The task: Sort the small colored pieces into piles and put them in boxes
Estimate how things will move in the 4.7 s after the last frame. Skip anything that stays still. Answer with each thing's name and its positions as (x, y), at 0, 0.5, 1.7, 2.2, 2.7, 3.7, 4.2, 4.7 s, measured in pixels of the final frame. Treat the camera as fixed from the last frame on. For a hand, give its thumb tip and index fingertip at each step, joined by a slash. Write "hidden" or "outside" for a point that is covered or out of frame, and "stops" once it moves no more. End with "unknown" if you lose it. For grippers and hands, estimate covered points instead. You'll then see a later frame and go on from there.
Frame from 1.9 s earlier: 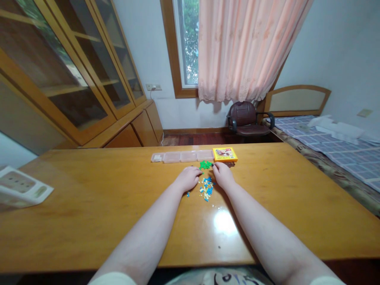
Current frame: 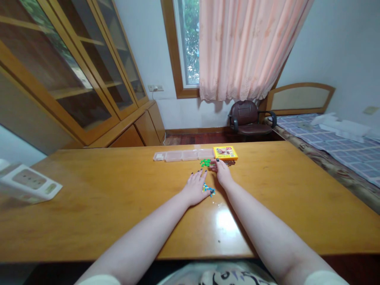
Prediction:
small blue plastic pieces: (209, 190) (196, 182) hidden hidden (188, 179) stops
small yellow and cream plastic pieces: (207, 188) (196, 184) hidden hidden (184, 183) stops
left hand: (211, 191)/(206, 173) (221, 191)/(224, 181) (204, 183)/(200, 170) (193, 174)/(197, 169) (180, 175)/(186, 173) (182, 178)/(189, 175) (179, 174)/(185, 174) (182, 175)/(188, 171)
right hand: (216, 160)/(211, 162) (228, 156)/(222, 158) (208, 166)/(208, 171) (204, 171)/(205, 177) (199, 171)/(195, 169) (194, 174)/(191, 172) (198, 170)/(195, 171) (195, 172)/(193, 175)

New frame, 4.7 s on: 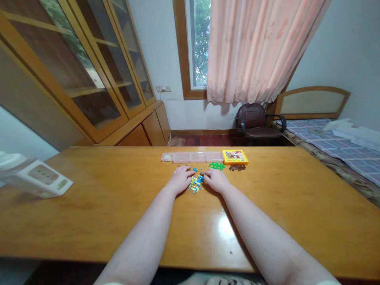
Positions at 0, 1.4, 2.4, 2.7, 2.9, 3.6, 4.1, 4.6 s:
left hand: (190, 178)/(196, 173) (187, 176)/(191, 176) (192, 180)/(199, 177) (192, 181)/(200, 177) (193, 182)/(201, 179) (193, 182)/(202, 179) (191, 180)/(198, 181) (191, 180)/(194, 185)

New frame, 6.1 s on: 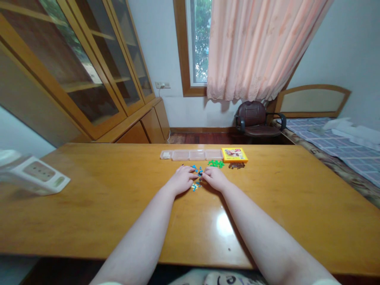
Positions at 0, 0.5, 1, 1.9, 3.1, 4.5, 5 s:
left hand: (191, 180)/(199, 178) (191, 178)/(197, 178) (191, 179)/(196, 181) (190, 179)/(197, 177) (186, 181)/(189, 183) (185, 183)/(192, 180) (184, 183)/(185, 186)
right hand: (201, 175)/(202, 182) (200, 175)/(202, 182) (200, 173)/(201, 179) (201, 173)/(203, 181) (198, 175)/(197, 178) (198, 182)/(193, 182) (198, 181)/(193, 177)

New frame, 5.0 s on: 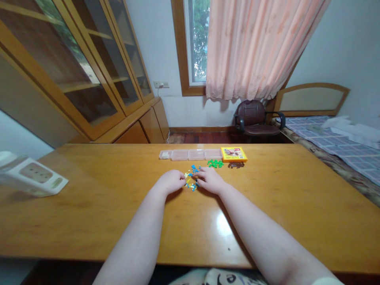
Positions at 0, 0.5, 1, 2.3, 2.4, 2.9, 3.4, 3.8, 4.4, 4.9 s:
left hand: (183, 183)/(184, 186) (181, 181)/(186, 183) (183, 182)/(185, 185) (184, 184)/(185, 187) (185, 184)/(185, 187) (184, 184)/(188, 186) (185, 183)/(191, 182) (186, 186)/(192, 188) (187, 187)/(189, 190) (184, 186)/(187, 189)
right hand: (197, 180)/(193, 177) (196, 182)/(192, 180) (199, 174)/(203, 181) (197, 175)/(202, 181) (198, 174)/(202, 181) (195, 179)/(199, 184) (195, 181)/(198, 186) (195, 180)/(199, 187) stops

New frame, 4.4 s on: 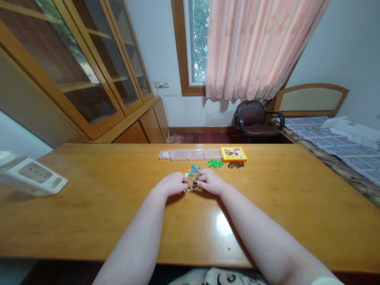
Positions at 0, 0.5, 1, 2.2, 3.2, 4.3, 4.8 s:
small yellow and cream plastic pieces: (190, 187) (189, 187) (191, 186) (189, 188) (197, 190) stops
left hand: (187, 187)/(189, 190) (184, 186)/(187, 189) (186, 188)/(190, 190) (186, 187)/(190, 188) (190, 190)/(198, 191) (186, 177)/(191, 173) (192, 179)/(190, 167)
right hand: (194, 184)/(199, 189) (194, 183)/(200, 189) (195, 180)/(196, 186) (196, 179)/(201, 187) (197, 180)/(203, 189) (205, 166)/(203, 173) (209, 164)/(205, 166)

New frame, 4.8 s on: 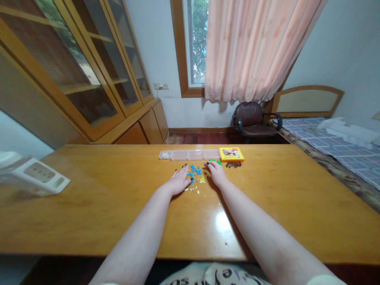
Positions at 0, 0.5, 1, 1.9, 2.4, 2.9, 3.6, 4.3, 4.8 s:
left hand: (191, 179)/(189, 167) (188, 181)/(191, 169) (188, 188)/(189, 176) (189, 190)/(189, 177) (187, 192)/(188, 179) (193, 202)/(191, 185) (197, 208)/(194, 189) (185, 196)/(190, 184) (191, 195)/(196, 182)
right hand: (207, 164)/(203, 166) (201, 187)/(199, 174) (199, 195)/(197, 179) (198, 197)/(199, 179) (203, 198)/(203, 180) (201, 207)/(201, 186) (202, 206)/(200, 186) (214, 185)/(212, 174) (214, 185)/(212, 175)

